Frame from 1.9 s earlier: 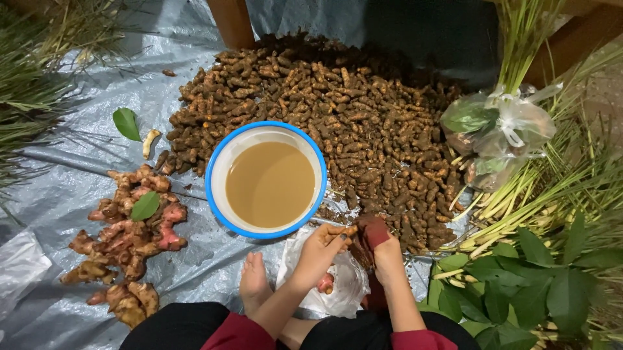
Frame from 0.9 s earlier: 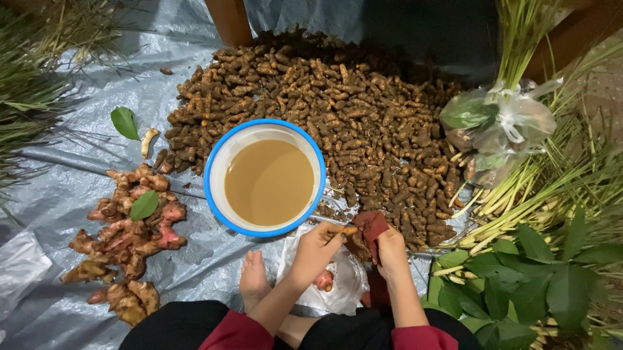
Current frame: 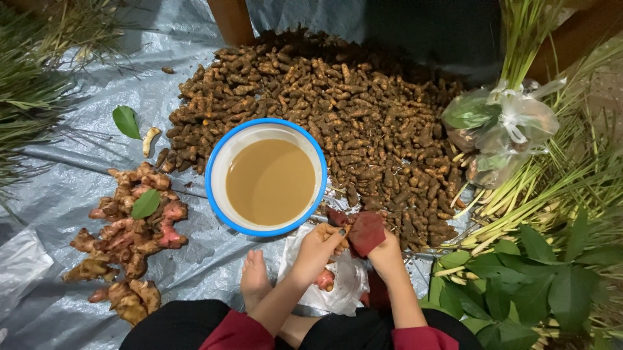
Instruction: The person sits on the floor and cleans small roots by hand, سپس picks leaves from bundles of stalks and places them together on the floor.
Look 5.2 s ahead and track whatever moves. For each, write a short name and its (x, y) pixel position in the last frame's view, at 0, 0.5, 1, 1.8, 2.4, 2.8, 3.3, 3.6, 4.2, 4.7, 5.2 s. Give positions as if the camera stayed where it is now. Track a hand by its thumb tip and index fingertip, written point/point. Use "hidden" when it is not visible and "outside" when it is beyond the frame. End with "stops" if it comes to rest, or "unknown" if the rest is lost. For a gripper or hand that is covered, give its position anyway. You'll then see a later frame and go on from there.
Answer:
dark red cloth: (366, 233) (369, 233) (378, 233) (382, 224) (380, 227) (379, 229) (383, 232) (377, 231) (373, 240) stops
small turmeric root: (346, 231) (347, 231) (346, 229) (335, 220) (340, 222) (340, 221) (341, 222) (341, 225) (342, 234) (341, 234) (344, 238)
left hand: (343, 232)/(341, 236) (345, 231)/(343, 234) (339, 228)/(341, 230) (330, 223)/(333, 221) (333, 225)/(333, 222) (336, 223)/(335, 221) (338, 224)/(337, 220) (341, 232)/(337, 225) (343, 242)/(346, 237) (336, 235)/(340, 250) (341, 238)/(344, 253)
right hand: (356, 239)/(361, 235) (358, 236)/(362, 236) (376, 213)/(368, 233) (380, 222)/(375, 209) (423, 219)/(411, 225) (411, 212)/(389, 209) (407, 214)/(391, 215) (373, 230)/(376, 217) (353, 233)/(366, 237) (346, 227)/(360, 233) (354, 233)/(356, 226)

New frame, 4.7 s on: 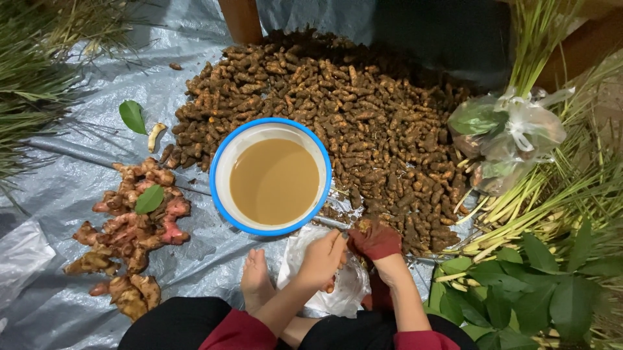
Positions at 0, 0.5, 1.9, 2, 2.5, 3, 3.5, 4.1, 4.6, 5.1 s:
dark red cloth: (375, 239) (377, 240) (380, 238) (382, 237) (374, 240) (384, 240) (372, 240) (376, 242) (369, 242) (385, 260)
small turmeric root: (345, 236) (347, 241) (354, 240) (355, 237) (345, 240) (356, 240) (346, 238) (351, 238) (346, 233) (356, 246)
left hand: (340, 237)/(344, 253) (345, 240)/(348, 255) (349, 240)/(350, 251) (347, 239)/(352, 243) (346, 243)/(346, 247) (350, 246)/(355, 239) (349, 247)/(352, 239) (345, 242)/(351, 233) (349, 240)/(351, 229) (354, 249)/(356, 238)
right hand: (350, 229)/(363, 236) (358, 236)/(360, 229) (369, 227)/(367, 221) (374, 225)/(369, 222) (362, 239)/(362, 228) (379, 226)/(376, 226) (357, 239)/(356, 230) (367, 233)/(370, 225) (357, 239)/(361, 229) (383, 250)/(387, 240)

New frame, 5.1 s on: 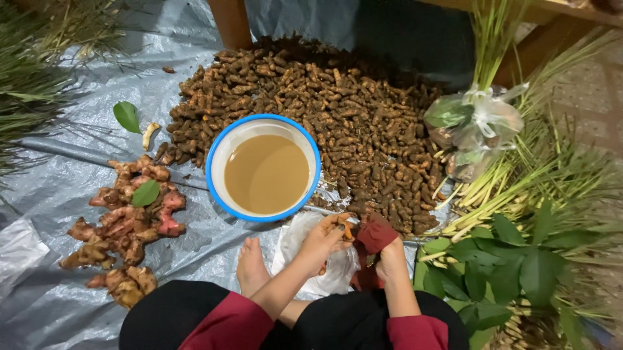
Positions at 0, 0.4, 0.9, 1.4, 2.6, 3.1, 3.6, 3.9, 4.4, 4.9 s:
dark red cloth: (373, 237) (371, 263) (362, 268) (365, 259) (379, 269) (379, 266) (385, 263) (373, 262) (418, 259) (411, 235)
small turmeric root: (346, 229) (348, 242) (343, 256) (339, 249) (314, 246) (313, 241) stops
left hand: (344, 225)/(346, 217) (353, 260)/(350, 236) (348, 264)/(351, 252) (347, 267)/(350, 255) (315, 263)/(312, 249) (293, 263)/(298, 259) (299, 259)/(306, 249) (295, 263)/(304, 251) (291, 265)/(297, 248) (283, 257)/(290, 245)
right hand: (370, 228)/(374, 220) (364, 251)/(366, 246) (355, 260)/(356, 254) (355, 255)/(360, 248) (385, 249)/(385, 248) (386, 252)/(387, 250) (400, 253)/(401, 253) (375, 258)/(378, 255) (438, 265)/(443, 255) (409, 243)/(411, 248)

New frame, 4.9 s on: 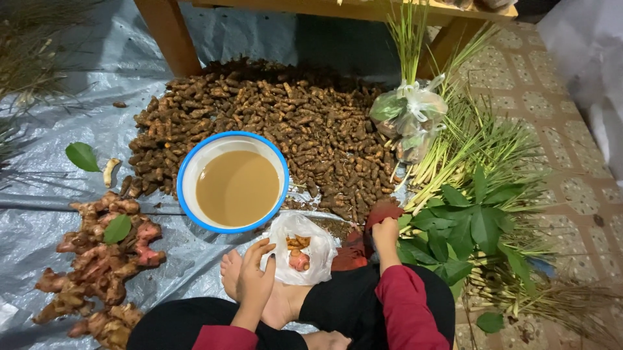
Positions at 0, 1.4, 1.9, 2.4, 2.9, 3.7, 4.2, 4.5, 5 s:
dark red cloth: (380, 220) (363, 247) (356, 246) (360, 243) (351, 242) (347, 241) (351, 239) (350, 237) (361, 244)
small turmeric root: hidden (337, 234) (336, 232) (338, 235) (331, 238) (327, 237) (326, 242) (328, 247) (332, 238)
left hand: (269, 259)/(274, 247) (335, 230)/(333, 223) (344, 231)/(339, 232) (348, 241)/(347, 230) (341, 244)/(338, 239) (332, 243)/(333, 241) (334, 244)/(332, 246) (333, 243)/(328, 244) (328, 239)/(325, 235)
right hand: (380, 226)/(382, 231) (363, 232)/(360, 231) (347, 237)/(351, 233) (351, 233)/(355, 233) (346, 236)/(348, 231) (346, 250)/(350, 255) (352, 251)/(347, 238) (353, 248)/(348, 226) (366, 234)/(365, 228)

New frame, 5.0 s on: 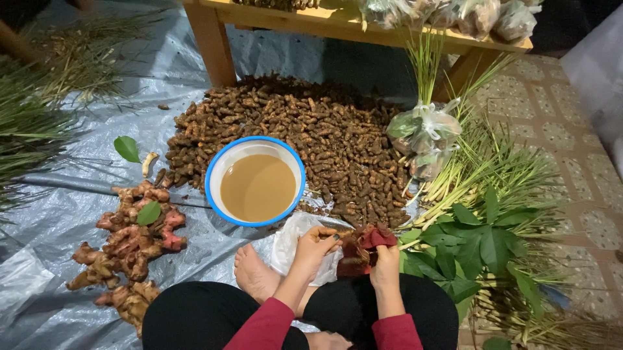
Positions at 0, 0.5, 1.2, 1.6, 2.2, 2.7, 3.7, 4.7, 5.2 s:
small turmeric root: (341, 236) (337, 235) (337, 240) (340, 242) (334, 237) (334, 240) (343, 245) (341, 264) (344, 261)
left hand: (336, 236)/(334, 233) (339, 242)/(338, 233) (343, 245)/(341, 240) (341, 246)/(339, 238) (342, 241)/(338, 232) (341, 240)/(338, 237) (341, 248)/(341, 241) (339, 262)/(340, 239) (341, 257)/(339, 248)
right hand: (373, 237)/(372, 231) (351, 242)/(353, 238) (352, 242)/(354, 236) (370, 235)/(369, 234) (343, 245)/(350, 235) (342, 243)/(348, 233) (362, 233)/(365, 229) (375, 240)/(366, 226) (358, 255)/(361, 231)

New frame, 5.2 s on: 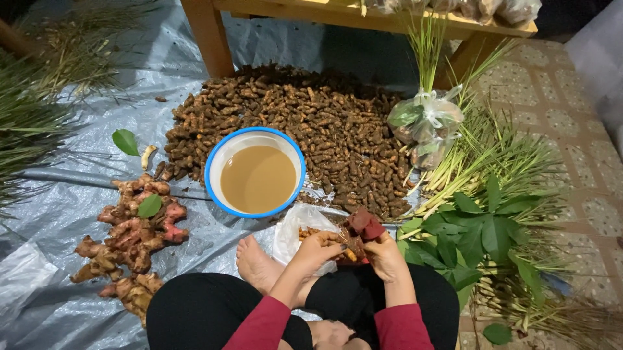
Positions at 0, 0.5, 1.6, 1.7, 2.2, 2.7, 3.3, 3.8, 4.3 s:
dark red cloth: (361, 232) (361, 236) (364, 244) (360, 246) (354, 250) (354, 247) (356, 248) stops
small turmeric root: (346, 252) (346, 255) (346, 236) (346, 236) (338, 230) (338, 231) (339, 235) (339, 238) (344, 231)
left hand: (342, 247)/(340, 238) (343, 250)/(340, 239) (344, 233)/(342, 226) (347, 233)/(342, 225) (344, 234)/(344, 220) (341, 233)/(344, 221) (350, 239)/(348, 228) (346, 241)/(347, 232) (340, 229)/(342, 220)
right hand: (359, 245)/(362, 222) (363, 239)/(367, 227) (373, 229)/(364, 231) (367, 232)/(358, 231) (354, 237)/(354, 237) (356, 237)/(358, 231) (354, 240)/(361, 240) (358, 233)/(362, 237) (360, 228)/(364, 238)

